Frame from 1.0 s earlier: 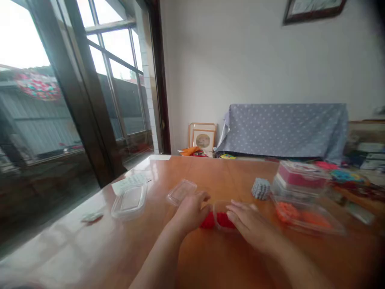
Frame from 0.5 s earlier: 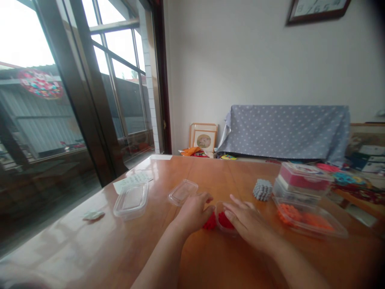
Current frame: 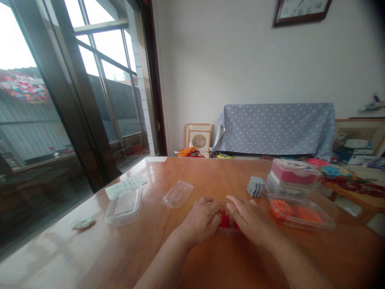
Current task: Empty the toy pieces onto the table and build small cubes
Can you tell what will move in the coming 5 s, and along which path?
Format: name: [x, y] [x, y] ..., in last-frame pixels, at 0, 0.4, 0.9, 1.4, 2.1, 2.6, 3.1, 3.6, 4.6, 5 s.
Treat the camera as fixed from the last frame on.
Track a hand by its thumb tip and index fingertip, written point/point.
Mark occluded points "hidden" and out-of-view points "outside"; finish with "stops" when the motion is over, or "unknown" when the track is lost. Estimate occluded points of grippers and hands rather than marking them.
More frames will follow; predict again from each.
red toy pieces: hidden hidden hidden [203, 216] [203, 215] [203, 203] [225, 211] [225, 214] [223, 213] hidden
left hand: [218, 215]/[226, 216] [215, 211]/[221, 208] [211, 210]/[217, 205] [200, 222]/[204, 206] [204, 225]/[206, 211] [202, 209]/[202, 202] [225, 221]/[225, 211] [227, 225]/[224, 213] [205, 211]/[209, 204] [204, 228]/[206, 212]
right hand: [230, 206]/[226, 200] [224, 210]/[222, 196] [227, 209]/[225, 195] [231, 207]/[228, 192] [255, 187]/[247, 192] [258, 193]/[248, 197] [260, 190]/[249, 195] [261, 190]/[250, 194] [258, 190]/[249, 195] [257, 192]/[249, 197]

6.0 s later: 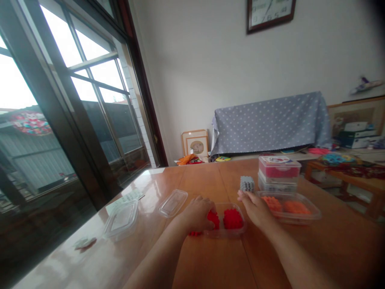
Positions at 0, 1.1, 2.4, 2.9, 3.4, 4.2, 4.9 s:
red toy pieces: hidden [193, 224] [211, 215] [212, 217] hidden hidden hidden
red toy pieces: hidden hidden hidden hidden [197, 233] [189, 224] [206, 216]
left hand: [213, 228]/[215, 216] [190, 234]/[195, 218] [211, 226]/[213, 215] [209, 220]/[216, 218] unknown

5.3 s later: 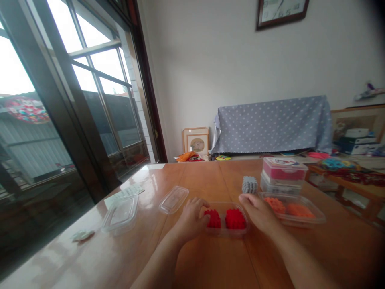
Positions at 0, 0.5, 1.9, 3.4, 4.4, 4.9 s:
red toy piece: hidden hidden hidden hidden [231, 213] [220, 203]
left hand: [204, 218]/[209, 209] [199, 214]/[201, 208] [176, 207]/[164, 198] [186, 197]/[184, 193] [230, 222]/[231, 210] [216, 211]/[216, 199]
right hand: [242, 198]/[238, 198] [239, 208]/[236, 207] [235, 206]/[234, 208] [236, 201]/[235, 209] [240, 196]/[238, 203] [240, 197]/[237, 202]

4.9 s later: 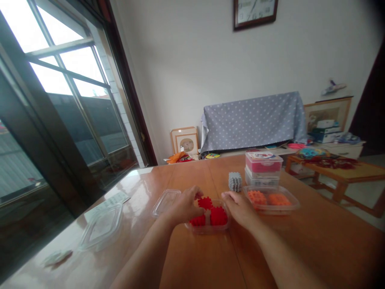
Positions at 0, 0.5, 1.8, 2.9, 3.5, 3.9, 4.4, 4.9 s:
red toy piece: [205, 203] [195, 213] [196, 211] [194, 216] hidden hidden hidden hidden
left hand: [201, 211]/[202, 199] [191, 221]/[192, 208] [193, 218]/[194, 206] [180, 203]/[181, 200] [172, 217]/[164, 206] [169, 219]/[165, 215] [170, 214]/[160, 204] [169, 206]/[160, 201]
right hand: [224, 194]/[222, 200] [223, 196]/[221, 200] [222, 196]/[221, 199] [219, 207]/[217, 202] [216, 216]/[216, 208] [217, 211]/[218, 200] [218, 204]/[219, 197] [219, 202]/[220, 196]

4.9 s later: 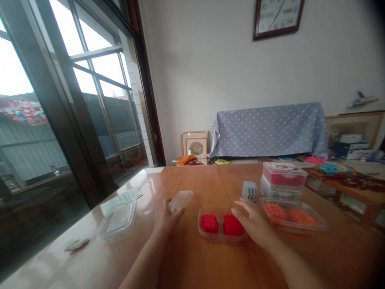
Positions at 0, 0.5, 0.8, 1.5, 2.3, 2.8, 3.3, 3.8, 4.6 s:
clear plastic tub: [221, 225] [221, 225] [221, 225] [221, 226] [221, 226] [225, 214] [266, 206] [288, 206] [288, 206]
clear plastic lid: [180, 201] [197, 198] [217, 212] [221, 217] [221, 219] [225, 208] [269, 199] [292, 199] [292, 200]
left hand: [182, 208]/[173, 201] [175, 202]/[191, 207] [187, 207]/[207, 223] [204, 215]/[206, 218] [205, 213]/[204, 218] [208, 205]/[206, 210] [246, 193]/[243, 198] [270, 191]/[267, 197] [271, 187]/[267, 199]
right hand: [235, 210]/[235, 204] [240, 206]/[240, 192] [239, 208]/[236, 196] [240, 217]/[239, 201] [239, 220]/[234, 213] [243, 206]/[243, 199] unknown

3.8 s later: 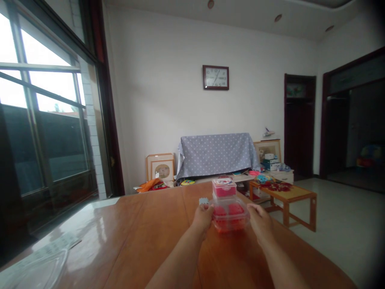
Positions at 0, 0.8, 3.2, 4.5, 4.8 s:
grey toy cube: [203, 201] [203, 201] hidden [190, 247] [193, 250]
right hand: [250, 206]/[247, 205] [250, 208]/[248, 208] [204, 237]/[203, 243] [207, 220]/[199, 226] [209, 224]/[200, 230]

